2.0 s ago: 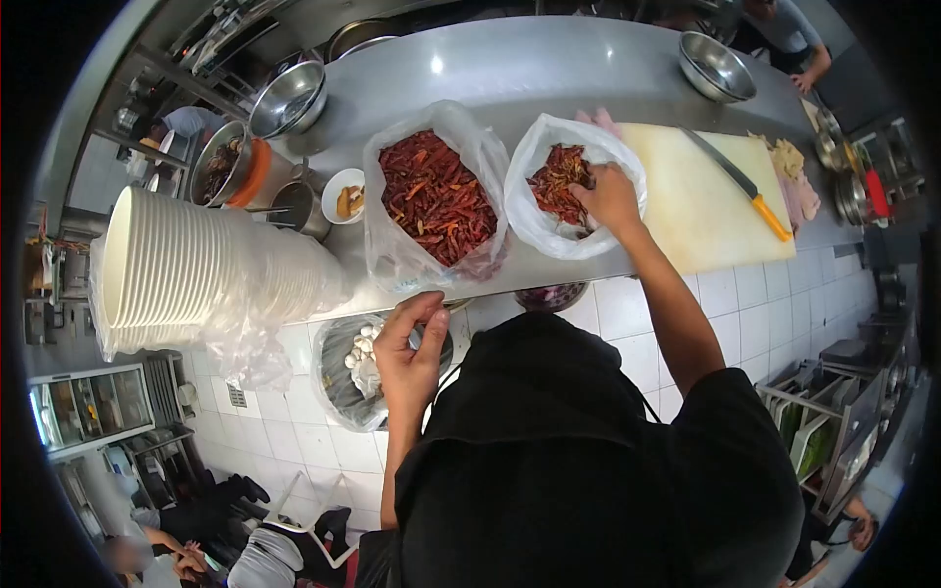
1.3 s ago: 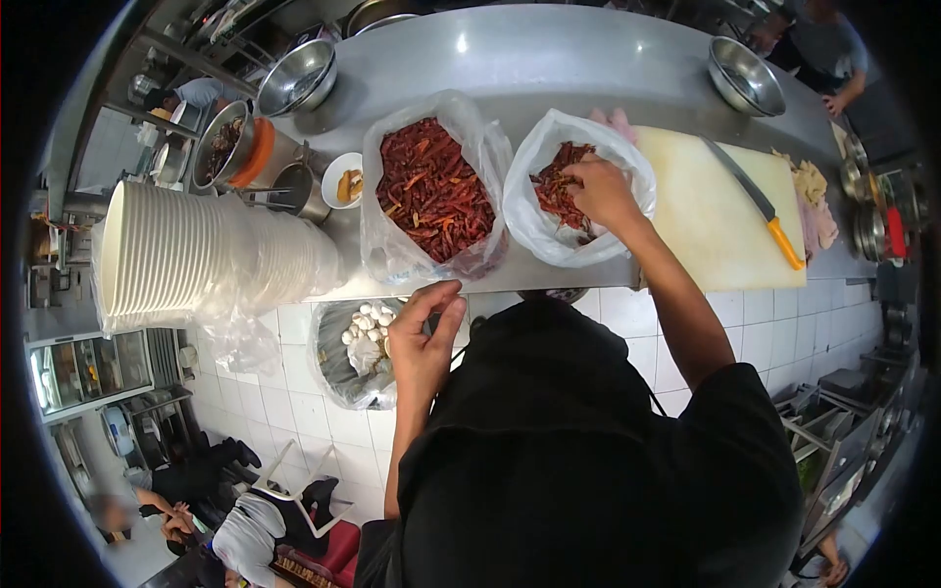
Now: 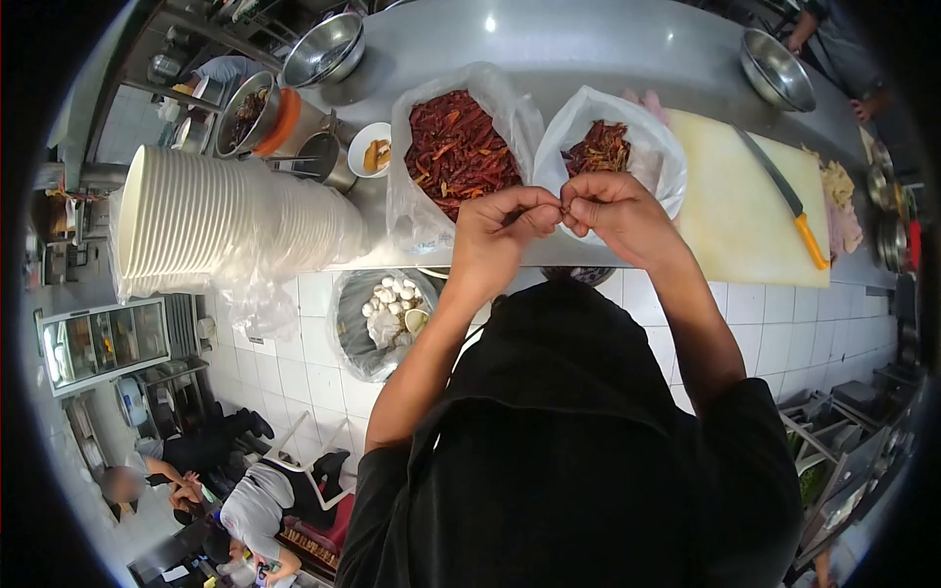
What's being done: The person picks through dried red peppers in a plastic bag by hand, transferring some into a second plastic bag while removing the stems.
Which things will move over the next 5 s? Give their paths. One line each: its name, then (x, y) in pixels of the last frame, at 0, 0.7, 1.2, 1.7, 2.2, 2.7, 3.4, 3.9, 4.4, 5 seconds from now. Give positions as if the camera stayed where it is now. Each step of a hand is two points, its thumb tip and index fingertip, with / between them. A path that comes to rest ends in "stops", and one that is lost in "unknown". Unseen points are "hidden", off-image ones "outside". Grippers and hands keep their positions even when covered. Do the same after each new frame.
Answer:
left hand: (552, 212)/(557, 206) (366, 185)/(356, 157) (418, 264)/(413, 246) (564, 226)/(559, 196) (565, 216)/(565, 202) (496, 168)/(490, 152) (328, 266)/(319, 248) (403, 266)/(399, 248) (463, 250)/(454, 233) (481, 254)/(473, 237)
right hand: (570, 205)/(558, 207) (410, 321)/(397, 318) (598, 208)/(586, 205) (574, 204)/(568, 194) (583, 206)/(577, 204) (595, 185)/(586, 178) (468, 276)/(466, 273) (601, 166)/(592, 161) (618, 166)/(614, 161) (583, 187)/(582, 184)

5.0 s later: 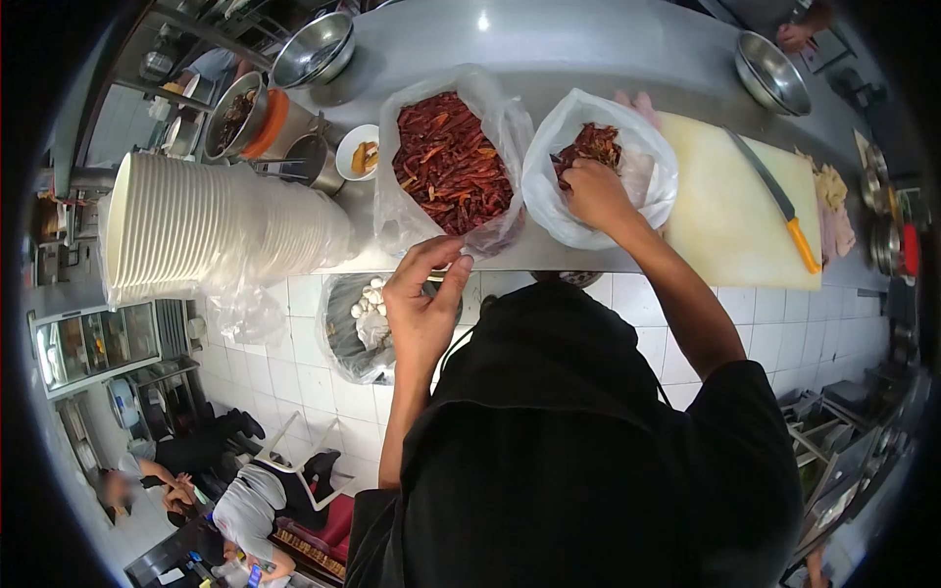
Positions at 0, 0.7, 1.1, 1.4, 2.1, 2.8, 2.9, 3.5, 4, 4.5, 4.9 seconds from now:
dried red pepper: hidden hidden hidden hidden (574, 187) (501, 173) hidden hidden hidden hidden hidden
left hand: (467, 262)/(459, 245) (527, 218)/(528, 211) (463, 174)/(449, 160) (474, 195)/(463, 177) (577, 198)/(572, 180) (490, 184)/(489, 173) (456, 174)/(452, 165) (476, 179)/(462, 157) (540, 188)/(534, 159) (547, 179)/(545, 167) (433, 169)/(419, 154)
right hand: (572, 191)/(571, 187) (530, 231)/(529, 222) (567, 171)/(552, 158) (576, 171)/(568, 163) (584, 187)/(577, 180) (611, 173)/(606, 160) (616, 167)/(609, 155) (593, 168)/(581, 162) (591, 171)/(582, 160) (612, 185)/(602, 163) (585, 180)/(575, 176)

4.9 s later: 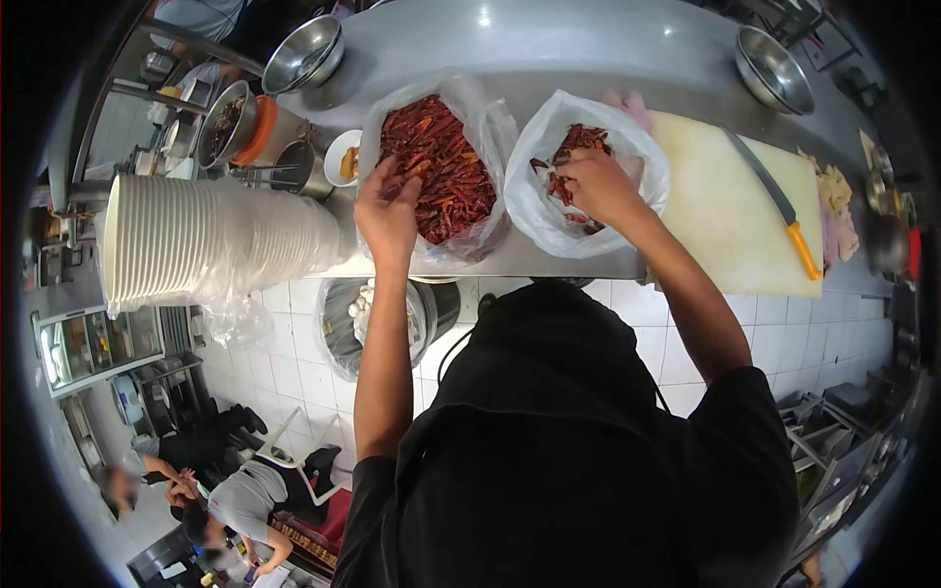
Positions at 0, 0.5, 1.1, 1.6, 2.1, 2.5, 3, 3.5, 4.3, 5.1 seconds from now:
left hand: (412, 178)/(398, 162) (430, 191)/(416, 169) (452, 216)/(446, 203) (457, 226)/(452, 211) (440, 268)/(433, 254) (455, 267)/(449, 255) (458, 276)/(453, 262) (477, 273)/(470, 259) (532, 262)/(526, 246) (525, 215)/(508, 190)
right hand: (571, 184)/(561, 180) (576, 183)/(568, 180) (527, 158)/(524, 148) (567, 187)/(558, 185) (564, 170)/(562, 161) (463, 154)/(465, 144) (582, 195)/(573, 183) (573, 192)/(569, 184) (502, 139)/(501, 137) (547, 180)/(548, 173)

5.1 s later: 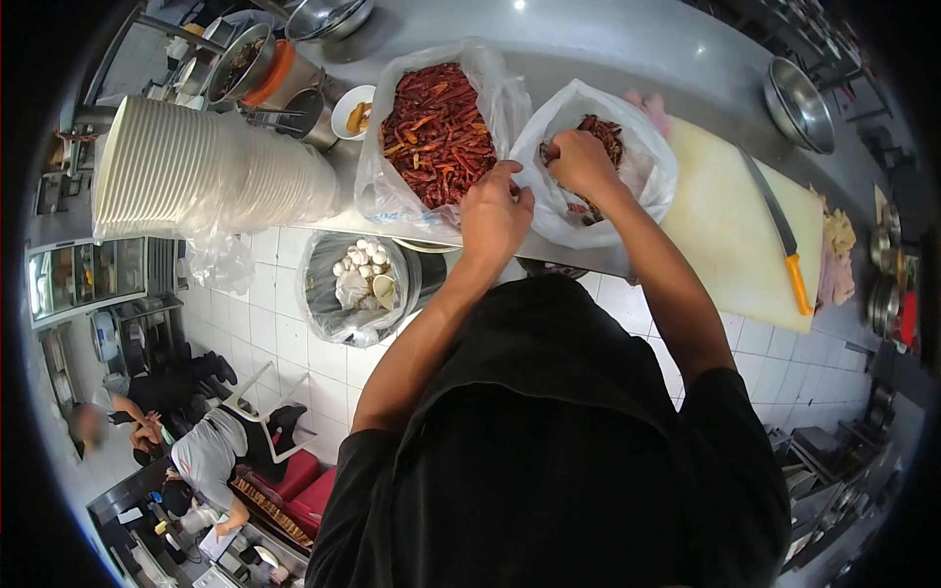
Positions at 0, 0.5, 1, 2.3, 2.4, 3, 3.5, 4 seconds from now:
left hand: (525, 192)/(512, 164) (543, 170)/(539, 149) (526, 167)/(531, 147) (495, 158)/(484, 134) (546, 170)/(536, 145) (581, 186)/(584, 175) (400, 132)/(389, 121) (361, 193)/(354, 176)
right hand: (554, 163)/(556, 157) (581, 152)/(574, 140) (594, 154)/(581, 145) (604, 162)/(588, 157) (609, 166)/(595, 159) (599, 185)/(592, 177) (479, 184)/(474, 181) (554, 192)/(544, 191)

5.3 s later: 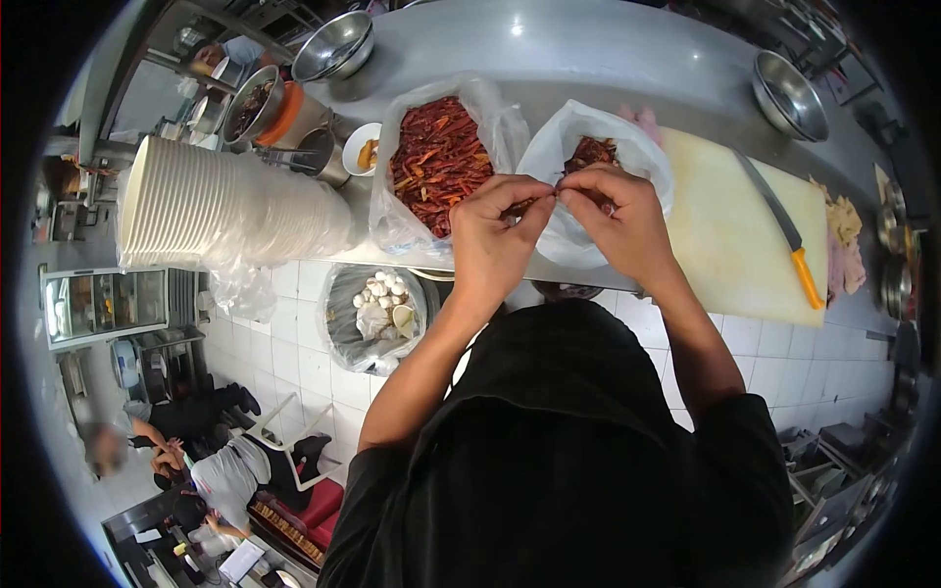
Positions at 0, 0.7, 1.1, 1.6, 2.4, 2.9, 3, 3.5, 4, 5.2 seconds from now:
left hand: (547, 199)/(546, 189) (420, 146)/(412, 133) (327, 144)/(314, 124) (469, 196)/(468, 183) (591, 211)/(594, 198) (517, 193)/(516, 180) (474, 167)/(470, 149) (290, 230)/(282, 212) (327, 307)/(325, 297) (560, 225)/(562, 215)
right hand: (569, 197)/(568, 187) (582, 157)/(575, 155) (425, 311)/(407, 302) (578, 185)/(576, 180) (610, 210)/(608, 204) (590, 207)/(588, 202) (575, 200)/(575, 193) (371, 309)/(371, 308) (565, 202)/(582, 203) (586, 222)/(584, 221)

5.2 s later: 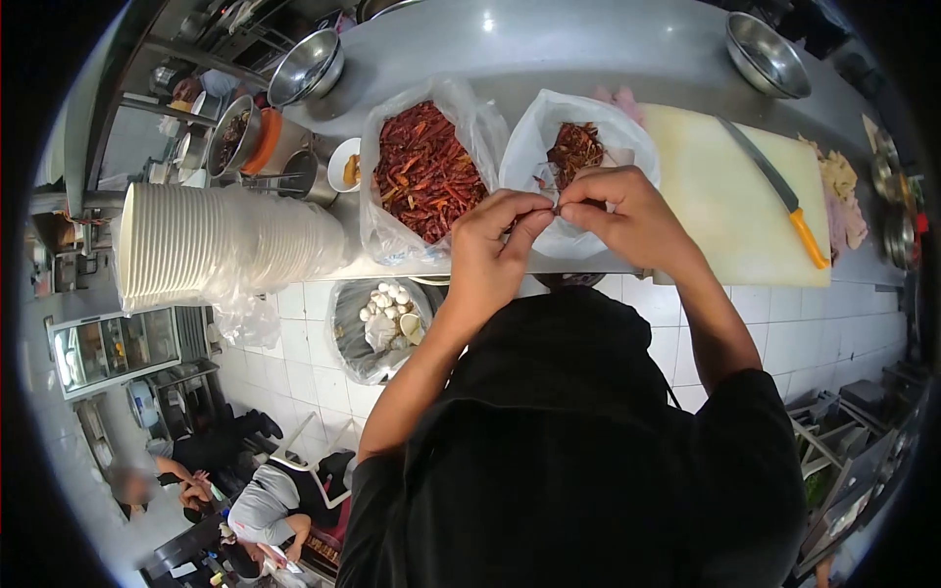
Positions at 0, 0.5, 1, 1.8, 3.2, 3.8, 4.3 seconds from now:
left hand: (544, 217)/(545, 206) (471, 175)/(469, 167) (320, 135)/(296, 119) (470, 231)/(459, 217) (562, 189)/(564, 180) (432, 164)/(439, 148) (228, 227)/(217, 207)
right hand: (570, 210)/(568, 210) (559, 184)/(551, 181) (366, 341)/(367, 341) (593, 159)/(597, 159) (581, 187)/(574, 188) (533, 184)/(532, 181) (351, 345)/(350, 341)

